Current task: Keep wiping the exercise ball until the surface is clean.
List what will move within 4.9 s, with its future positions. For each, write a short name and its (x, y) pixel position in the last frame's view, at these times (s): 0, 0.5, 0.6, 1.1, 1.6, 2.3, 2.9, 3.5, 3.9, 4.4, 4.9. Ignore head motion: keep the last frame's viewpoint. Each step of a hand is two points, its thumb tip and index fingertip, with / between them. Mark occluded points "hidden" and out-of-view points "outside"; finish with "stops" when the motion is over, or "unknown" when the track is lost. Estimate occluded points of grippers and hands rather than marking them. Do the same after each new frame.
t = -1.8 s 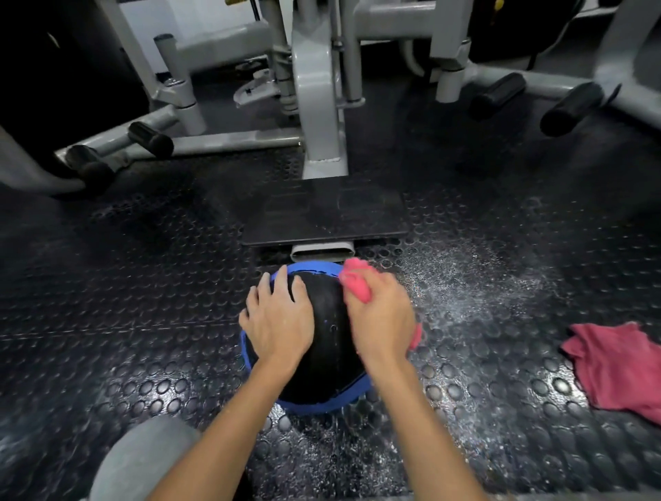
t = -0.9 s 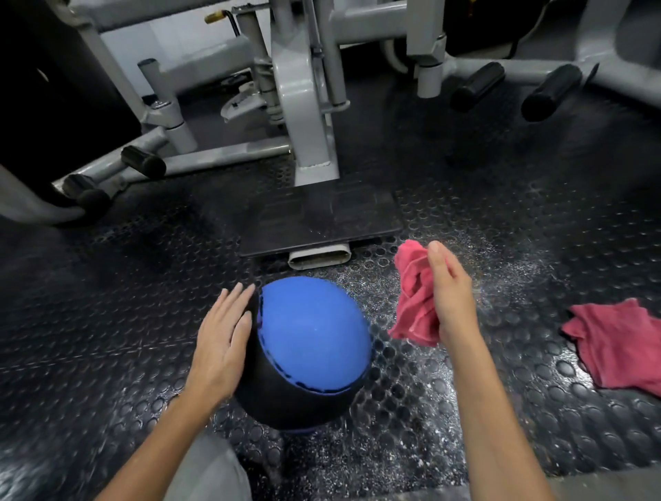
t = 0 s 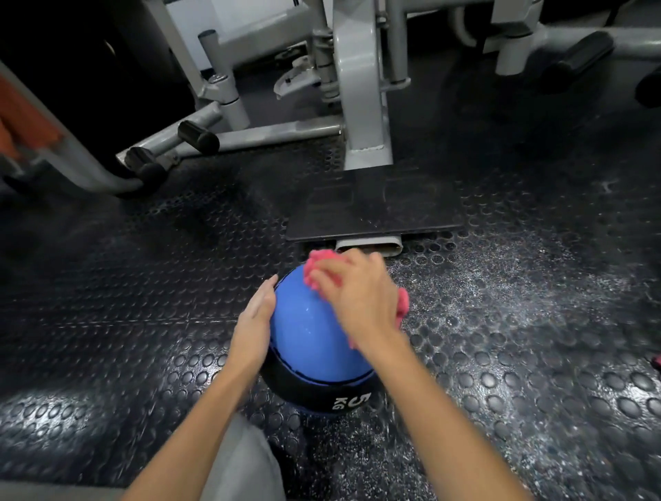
blue and black medicine ball: (325, 338) (340, 320) (345, 325) (333, 330) (340, 327) (342, 330) (350, 333) (351, 358) (304, 356) (286, 333) (318, 296)
small pink cloth: (341, 279) (352, 295) (371, 284) (379, 312) (381, 309) (402, 313) (398, 294) (436, 339) (345, 302) (307, 291) (361, 269)
left hand: (275, 290)/(281, 273) (301, 258)/(309, 247) (300, 268)/(308, 255) (284, 276)/(295, 263) (288, 270)/(297, 258) (289, 279)/(294, 262) (312, 287)/(313, 265) (302, 321)/(322, 294) (289, 320)/(287, 288) (261, 272)/(267, 262) (328, 229)/(321, 223)
right hand: (312, 268)/(311, 266) (324, 288)/(325, 286) (343, 247)/(342, 246) (374, 286)/(372, 277) (380, 285)/(377, 277) (398, 261)/(389, 276) (391, 247)/(394, 253) (430, 293)/(423, 309) (318, 282)/(318, 266) (284, 303)/(287, 291) (343, 270)/(345, 258)

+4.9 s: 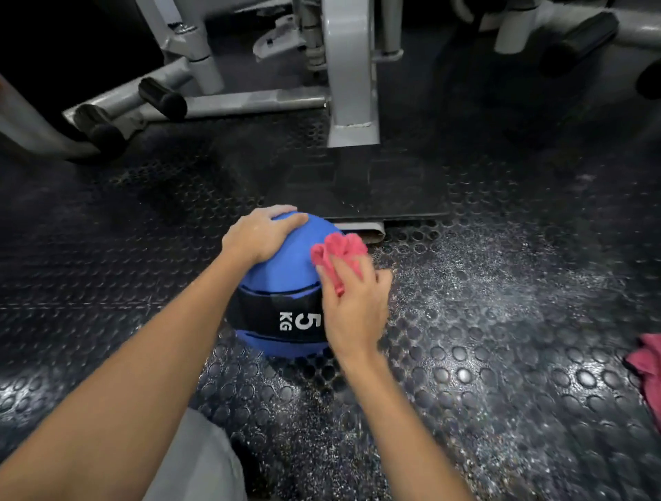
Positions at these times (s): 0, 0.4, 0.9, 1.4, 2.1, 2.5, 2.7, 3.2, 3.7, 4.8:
blue and black medicine ball: (292, 286) (296, 277) (290, 279) (286, 286) (239, 345) (233, 343) (239, 348) (263, 356) (308, 375) (273, 292)
small pink cloth: (340, 259) (354, 257) (340, 257) (316, 287) (305, 300) (295, 331) (321, 368) (352, 343) (430, 358) (318, 309)
left hand: (305, 213)/(298, 205) (301, 201)/(275, 209) (281, 204)/(268, 212) (267, 216)/(253, 213) (201, 278)/(203, 274) (207, 276)/(207, 268) (210, 280)/(210, 268) (268, 307)/(253, 268) (325, 378)/(346, 332) (266, 217)/(260, 211)
right hand: (320, 261)/(322, 247) (354, 222)/(357, 224) (339, 226)/(341, 222) (312, 268)/(311, 256) (295, 260)/(287, 278) (291, 320)/(299, 306) (325, 326)/(324, 323) (352, 300)/(344, 308) (428, 316)/(422, 322) (301, 309)/(308, 287)

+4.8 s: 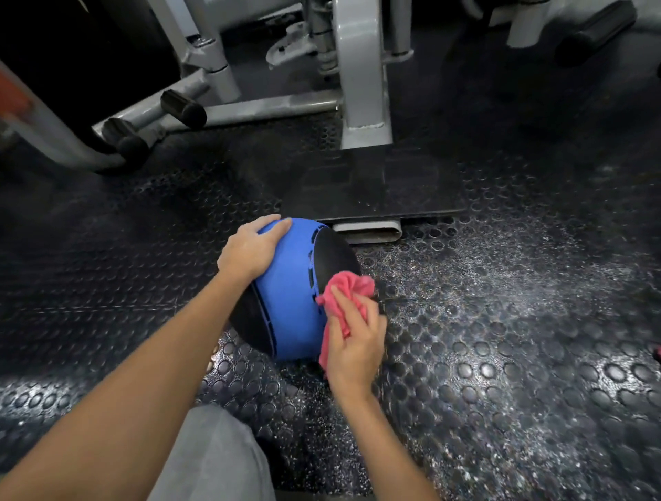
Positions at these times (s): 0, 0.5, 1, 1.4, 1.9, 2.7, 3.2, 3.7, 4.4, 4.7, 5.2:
blue and black medicine ball: (295, 290) (295, 272) (356, 306) (419, 317) (417, 286) (397, 319) (375, 366) (381, 360) (390, 364) (384, 371) (370, 343)
small pink cloth: (342, 305) (393, 347) (447, 366) (502, 362) (534, 365) (510, 349) (456, 314) (397, 324) (452, 296) (384, 286) (468, 316)
left hand: (288, 218)/(281, 213) (281, 209)/(261, 194) (399, 344)/(448, 289) (486, 348)/(509, 316) (436, 197)/(415, 205) (356, 240)/(345, 239) (330, 276)/(343, 266) (350, 269)/(359, 260) (348, 276)/(359, 262) (342, 281)/(358, 268) (341, 247)/(338, 227)
right hand: (326, 305)/(332, 284) (394, 320)/(396, 308) (455, 326)/(455, 320) (520, 330)/(517, 322) (555, 331)/(555, 323) (524, 311)/(516, 304) (439, 310)/(431, 295) (363, 350)/(360, 339) (416, 263)/(418, 266) (358, 286)/(355, 276) (454, 270)/(448, 272)

